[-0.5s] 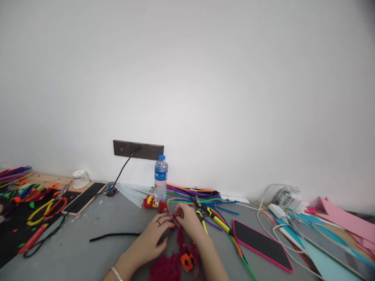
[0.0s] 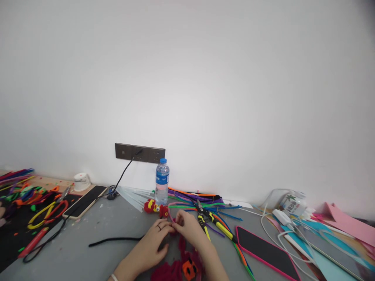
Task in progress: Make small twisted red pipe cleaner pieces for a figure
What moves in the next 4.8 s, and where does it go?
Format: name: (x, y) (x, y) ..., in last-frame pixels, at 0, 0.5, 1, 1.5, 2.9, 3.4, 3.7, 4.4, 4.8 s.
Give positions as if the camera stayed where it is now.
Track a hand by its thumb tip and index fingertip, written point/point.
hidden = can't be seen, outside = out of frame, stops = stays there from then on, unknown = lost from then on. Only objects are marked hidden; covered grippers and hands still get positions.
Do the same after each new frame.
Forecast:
pink pipe cleaner: (173, 222) (181, 202) (172, 218) (176, 219) (184, 206) (223, 187) (209, 202) (201, 216) (194, 220)
left hand: (163, 248)/(178, 235) (167, 249)/(178, 234) (165, 235)/(172, 224) (166, 239)/(174, 226) (171, 240)/(178, 227) (168, 231)/(173, 225) (166, 229)/(171, 220) (168, 214)/(169, 208) (176, 203)/(175, 202)
right hand: (176, 225)/(177, 225) (187, 199)/(188, 202) (205, 196)/(205, 201) (181, 214)/(185, 217) (176, 207)/(175, 210) (236, 195)/(232, 195) (227, 192)/(226, 203) (221, 193)/(221, 212) (209, 192)/(211, 211)

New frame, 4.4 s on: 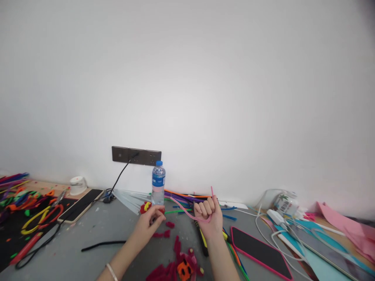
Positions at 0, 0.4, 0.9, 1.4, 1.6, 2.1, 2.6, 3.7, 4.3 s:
pink pipe cleaner: (195, 218) (188, 221) (187, 222) (197, 217) (196, 217) (205, 215) (214, 215) (190, 220) (186, 203)
small red pipe cleaner piece: (170, 225) (170, 225) (170, 225) (177, 235) (180, 241) (171, 227) (170, 223) stops
twisted red pipe cleaner piece: (162, 234) (162, 234) (162, 234) (173, 243) (175, 246) (163, 224) (161, 228) (164, 229) (164, 229)
left hand: (163, 216)/(165, 210) (171, 205)/(171, 204) (172, 210)/(167, 217) (179, 249)/(183, 244) (177, 247)/(185, 248) (172, 231)/(172, 231) (160, 227)/(161, 227) (168, 216)/(170, 223) (164, 203)/(164, 201)
right hand: (214, 194)/(214, 213) (203, 194)/(205, 212) (207, 194)/(208, 213) (216, 195)/(216, 214) (216, 195)/(216, 213) (224, 196)/(224, 214) (233, 200)/(231, 215) (208, 193)/(208, 211) (192, 194)/(184, 196)

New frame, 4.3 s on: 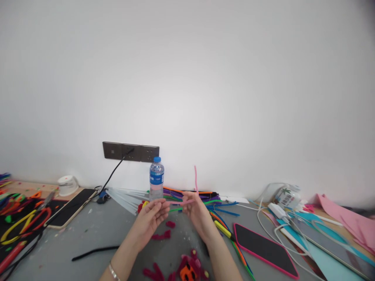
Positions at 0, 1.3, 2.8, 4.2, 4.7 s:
pink pipe cleaner: (187, 202) (181, 228) (189, 199) (181, 205) (180, 194)
left hand: (164, 203)/(164, 201) (177, 227)/(169, 223) (170, 219)/(168, 223) (161, 201)/(160, 203) (152, 196)/(151, 199)
right hand: (194, 193)/(185, 194) (175, 216)/(173, 215) (173, 208)/(178, 215) (198, 194)/(193, 192) (213, 191)/(211, 190)

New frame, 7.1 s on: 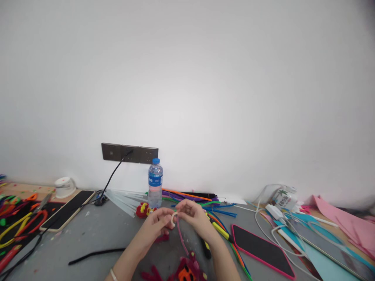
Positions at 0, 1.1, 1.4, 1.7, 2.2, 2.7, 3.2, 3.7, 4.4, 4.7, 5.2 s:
pink pipe cleaner: (179, 227) (186, 209) (187, 208) (189, 212) (185, 200) (186, 185) stops
orange pipe cleaner: (229, 234) (229, 234) (229, 234) (229, 234) (229, 234) (222, 224) (217, 215) (213, 208) (220, 191) (191, 207) (182, 206)
short cream pipe cleaner piece: (173, 218) (168, 207) (166, 207) (166, 207) (168, 206) (171, 207) stops
left hand: (173, 214)/(174, 214) (162, 206)/(161, 206) (161, 205)/(159, 206) (164, 209)/(158, 209) (160, 203)/(165, 202) (161, 203)/(168, 204) (164, 211)/(170, 205) (165, 209)/(171, 203) (168, 210)/(173, 208) (173, 216)/(172, 204) (161, 205)/(162, 202)
right hand: (177, 212)/(178, 209) (183, 229)/(174, 226) (180, 224)/(172, 221) (188, 200)/(184, 203) (191, 199)/(190, 190) (213, 212)/(207, 210) (216, 217)/(207, 211) (214, 212)/(210, 210) (224, 193)/(226, 194) (191, 203)/(192, 202) (185, 206)/(185, 213)

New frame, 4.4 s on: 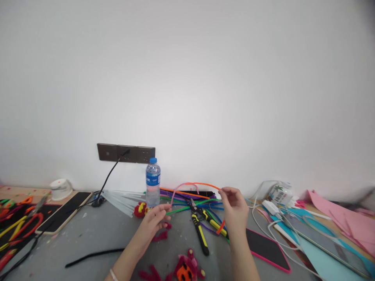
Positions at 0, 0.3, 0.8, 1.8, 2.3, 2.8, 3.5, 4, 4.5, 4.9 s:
orange pipe cleaner: (217, 188) (187, 205) (178, 205) (174, 197) (172, 197) (173, 196) (176, 195) (177, 217) (173, 222) (161, 209)
left hand: (166, 209)/(170, 207) (170, 215)/(170, 203) (158, 204)/(160, 202) (175, 223)/(174, 221) (178, 230)/(175, 220) (179, 229)/(174, 227) (181, 234)/(174, 225) (182, 243)/(182, 239) (177, 228)/(176, 225) (162, 210)/(162, 209)
right hand: (221, 191)/(223, 191) (188, 202)/(189, 200) (182, 204)/(183, 212) (179, 200)/(177, 207) (175, 201)/(174, 207) (178, 198)/(177, 203) (182, 196)/(177, 200) (176, 201)/(173, 202) (173, 203)/(169, 207) (164, 215)/(164, 213)

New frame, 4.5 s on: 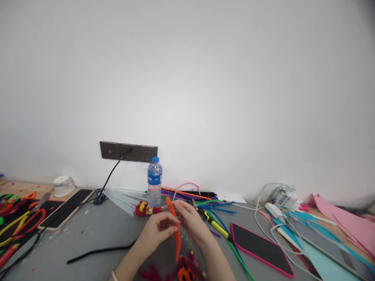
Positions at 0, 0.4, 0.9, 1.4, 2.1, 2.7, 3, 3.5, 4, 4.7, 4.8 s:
orange pipe cleaner: (175, 222) (163, 208) (165, 214) (168, 207) (165, 210) (164, 208) (165, 209) (166, 210) (167, 210) (163, 210) (162, 209)
black and yellow pliers: (204, 215) (204, 215) (204, 215) (204, 215) (201, 216) (204, 214) (209, 220) (217, 200) (203, 207) (188, 209) (186, 210)
left hand: (178, 228)/(178, 225) (164, 209)/(164, 209) (164, 212)/(168, 201) (166, 212)/(168, 221) (162, 207)/(165, 218) (160, 210)/(164, 211) (161, 211)/(165, 214) (162, 212)/(167, 218) (164, 213)/(169, 218) (160, 209)/(166, 205) (158, 208)/(163, 201)
right hand: (175, 203)/(171, 207) (166, 215)/(165, 213) (169, 213)/(172, 218) (173, 206)/(174, 212) (195, 208)/(197, 202) (202, 222)/(204, 210) (211, 227)/(209, 217) (215, 196)/(218, 183) (198, 200)/(202, 184) (185, 212)/(183, 200) (187, 217)/(182, 201)

